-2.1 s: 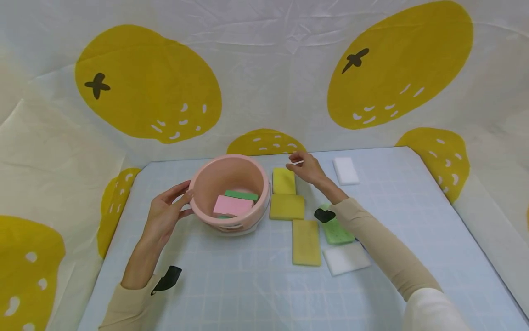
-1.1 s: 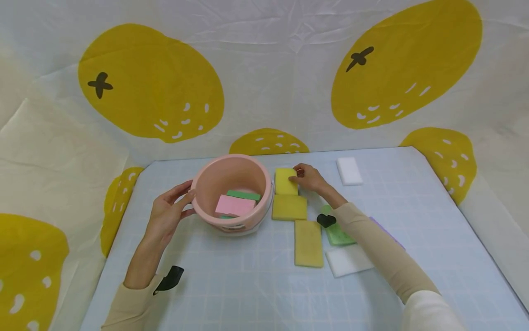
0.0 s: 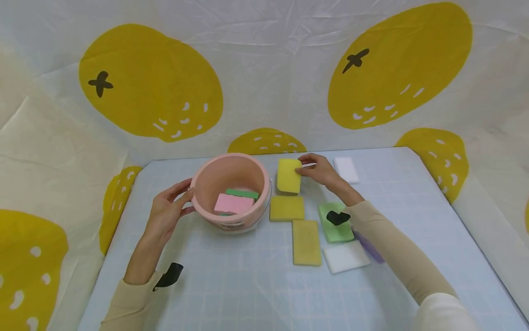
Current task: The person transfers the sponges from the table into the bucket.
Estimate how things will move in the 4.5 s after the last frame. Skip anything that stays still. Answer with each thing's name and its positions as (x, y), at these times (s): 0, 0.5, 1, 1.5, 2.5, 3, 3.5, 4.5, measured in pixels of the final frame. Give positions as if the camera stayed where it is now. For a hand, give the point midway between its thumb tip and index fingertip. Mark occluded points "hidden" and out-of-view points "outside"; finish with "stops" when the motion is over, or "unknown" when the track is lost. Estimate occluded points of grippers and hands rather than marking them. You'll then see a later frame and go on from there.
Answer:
bright yellow sponge: (288, 176) (291, 172) (294, 161) (284, 150) (242, 167) (230, 178) (221, 194) (226, 202)
right hand: (297, 166) (300, 161) (303, 150) (295, 140) (250, 154) (235, 165) (221, 178) (226, 195)

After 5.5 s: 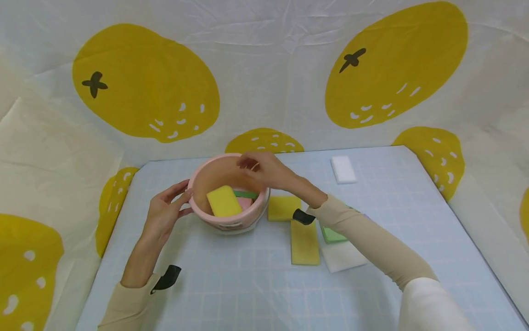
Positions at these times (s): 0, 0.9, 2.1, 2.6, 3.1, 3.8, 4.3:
right hand: (238, 170) (277, 158) (328, 151) (338, 153) (347, 161) (348, 170) (349, 167)

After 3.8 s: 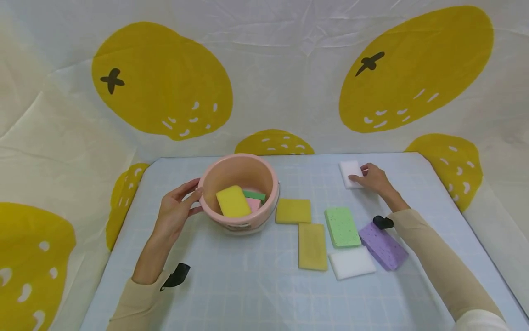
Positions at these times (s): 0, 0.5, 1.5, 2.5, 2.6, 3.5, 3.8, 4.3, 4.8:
white sponge: (352, 174) (351, 174) (344, 165) (321, 156) (318, 156) (282, 159) (271, 163) (257, 173) (251, 179)
right hand: (359, 175) (361, 172) (355, 163) (331, 155) (327, 154) (291, 156) (279, 160) (263, 168) (252, 171)

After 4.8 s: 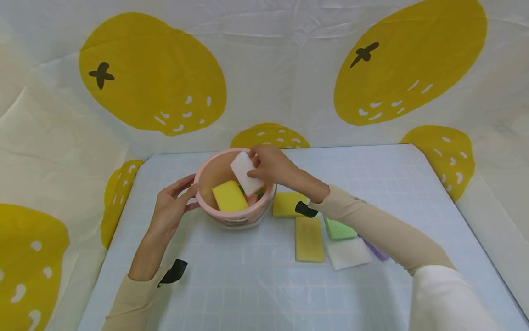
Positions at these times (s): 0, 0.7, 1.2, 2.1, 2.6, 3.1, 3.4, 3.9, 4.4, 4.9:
white sponge: (247, 174) (245, 182) (251, 184) stops
yellow scouring pad: (288, 204) (288, 204) (288, 204) (288, 204) (288, 204) (288, 204) (288, 204) (294, 203) (298, 200) (302, 190)
right hand: (247, 166) (246, 173) (245, 173) (273, 165) (285, 174) (289, 185) (288, 194) (289, 199) (295, 192) (303, 184)

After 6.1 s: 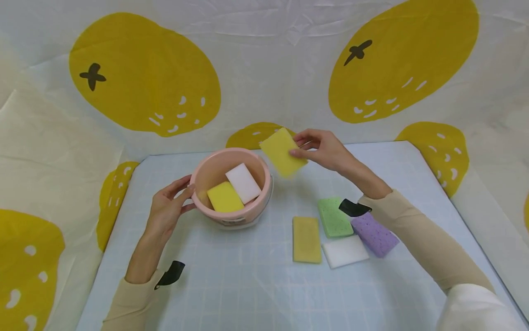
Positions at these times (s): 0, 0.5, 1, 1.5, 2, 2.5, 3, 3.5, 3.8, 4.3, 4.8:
yellow scouring pad: (283, 153) (255, 159) (229, 176) (220, 189) (221, 192) stops
right hand: (291, 148) (262, 153) (235, 169) (222, 180) (225, 188) (224, 177) (241, 174) (261, 170) (273, 172) (289, 182) (298, 196)

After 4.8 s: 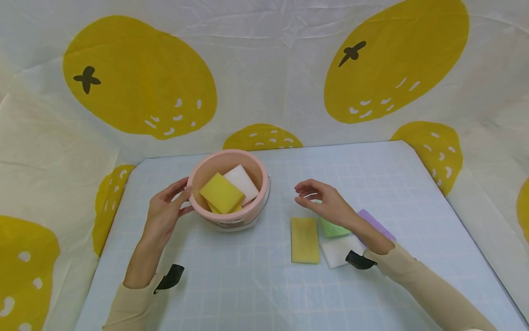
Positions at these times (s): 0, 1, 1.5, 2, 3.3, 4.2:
dull yellow scouring pad: (305, 240) (305, 240) (304, 241) (304, 242) (289, 212) (263, 171)
right hand: (296, 197) (299, 223) (299, 229) (302, 224) (302, 193) (279, 153)

